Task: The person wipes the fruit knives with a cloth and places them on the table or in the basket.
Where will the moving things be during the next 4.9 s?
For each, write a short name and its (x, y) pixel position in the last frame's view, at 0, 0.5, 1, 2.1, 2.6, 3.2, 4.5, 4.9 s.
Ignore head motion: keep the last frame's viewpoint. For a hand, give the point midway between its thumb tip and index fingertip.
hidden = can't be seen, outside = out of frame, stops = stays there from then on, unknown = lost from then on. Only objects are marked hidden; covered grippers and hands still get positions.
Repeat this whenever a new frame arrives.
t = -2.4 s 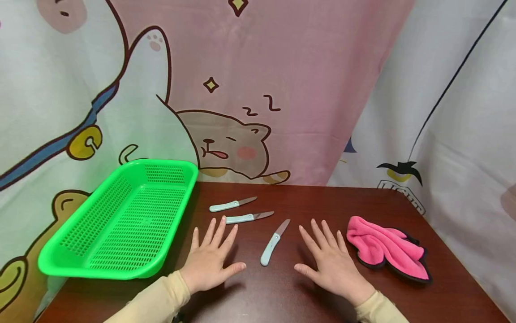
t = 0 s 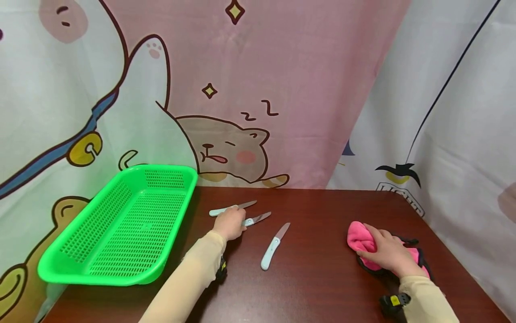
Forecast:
light blue fruit knife: (249, 222) (251, 221) (257, 212) (265, 210) (262, 229) (268, 214) (256, 211) (252, 227)
pink cloth with black trim: (374, 244) (368, 240) (354, 224) (302, 209) (280, 210) (292, 191) (276, 207) (269, 209)
left hand: (249, 227) (251, 226) (258, 219) (273, 217) (273, 219) (275, 219) (263, 213) (266, 213)
right hand: (368, 240) (376, 241) (360, 225) (309, 209) (287, 211) (297, 193) (282, 206) (276, 209)

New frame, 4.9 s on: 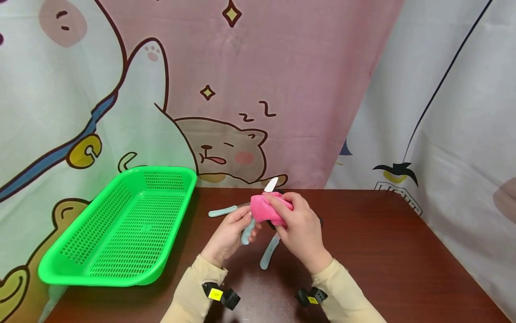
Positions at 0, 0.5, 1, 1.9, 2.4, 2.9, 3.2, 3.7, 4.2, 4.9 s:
light blue fruit knife: (251, 227) (259, 211) (261, 213) (256, 208) (255, 207) (256, 217) (260, 213) (261, 215) (256, 210) (243, 200)
pink cloth with black trim: (267, 208) (277, 197) (288, 191) (300, 193) (283, 206) (272, 206) (276, 201) (292, 191) (305, 194) (309, 197)
left hand: (264, 213) (266, 216) (268, 218) (264, 213) (261, 211) (266, 215) (266, 217) (267, 220) (261, 215) (249, 205)
right hand: (274, 209) (284, 199) (295, 191) (311, 192) (291, 205) (279, 206) (283, 202) (302, 192) (316, 194) (321, 196)

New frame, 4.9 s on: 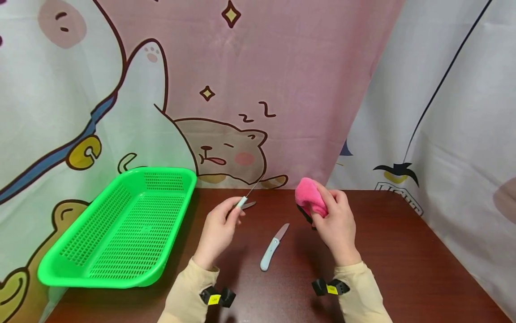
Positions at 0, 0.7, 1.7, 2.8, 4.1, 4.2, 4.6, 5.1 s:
light blue fruit knife: (243, 201) (243, 197) (254, 204) (265, 212) (255, 206) (256, 207) (258, 210) (262, 212)
pink cloth with black trim: (310, 197) (308, 198) (286, 207) (298, 201) (307, 201) (294, 205) (277, 213) (283, 208)
left hand: (249, 206) (243, 198) (255, 206) (266, 213) (258, 209) (259, 209) (262, 211) (265, 214)
right hand: (321, 197) (320, 197) (297, 204) (308, 198) (318, 197) (306, 202) (285, 211) (290, 207)

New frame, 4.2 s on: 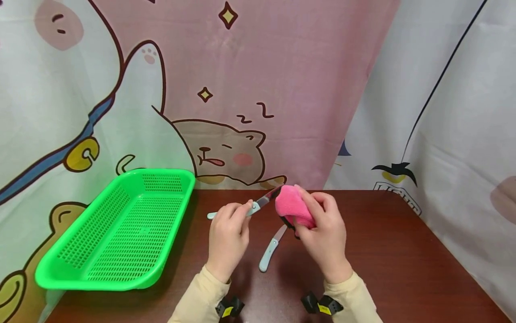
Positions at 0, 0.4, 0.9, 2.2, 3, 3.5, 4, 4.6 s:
pink cloth with black trim: (293, 205) (275, 213) (281, 209) (321, 193) (283, 209) (277, 212) (295, 203) (312, 197)
left hand: (257, 210) (260, 211) (264, 215) (257, 210) (260, 212) (265, 215) stops
right hand: (304, 202) (284, 212) (289, 207) (332, 191) (292, 208) (285, 210) (304, 200) (322, 195)

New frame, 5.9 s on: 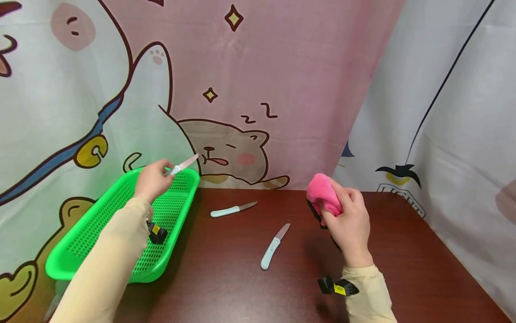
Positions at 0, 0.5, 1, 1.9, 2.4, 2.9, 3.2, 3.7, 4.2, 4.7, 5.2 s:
light blue fruit knife: (175, 170) (156, 188) (154, 198) (156, 206) (158, 210) (156, 206) stops
left hand: (179, 172) (157, 189) (154, 201) (156, 211) (159, 207) (159, 199) (164, 186) (196, 176) (233, 189) (244, 200) (245, 206)

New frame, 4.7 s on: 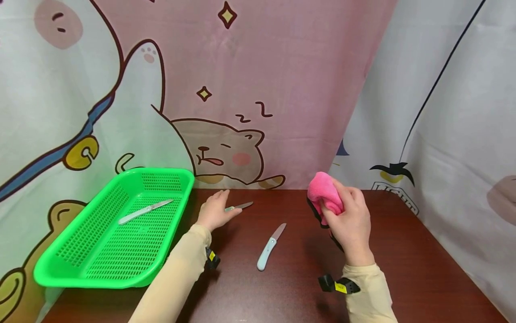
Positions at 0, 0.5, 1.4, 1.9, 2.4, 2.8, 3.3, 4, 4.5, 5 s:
light blue fruit knife: (231, 209) (231, 209) (232, 211) (234, 213) (242, 202) (250, 196) (257, 198) (263, 209) (259, 223) (265, 217)
pink cloth with black trim: (323, 194) (323, 194) (322, 194) (323, 194) (323, 194) (322, 194) (321, 194) (287, 205) (275, 212) (281, 208)
left hand: (240, 200) (241, 206) (235, 215) (236, 216) (245, 206) (254, 201) (263, 201) (266, 213) (267, 217) (269, 220)
right hand: (334, 192) (332, 192) (331, 193) (332, 192) (332, 192) (331, 193) (330, 193) (296, 203) (280, 211) (286, 207)

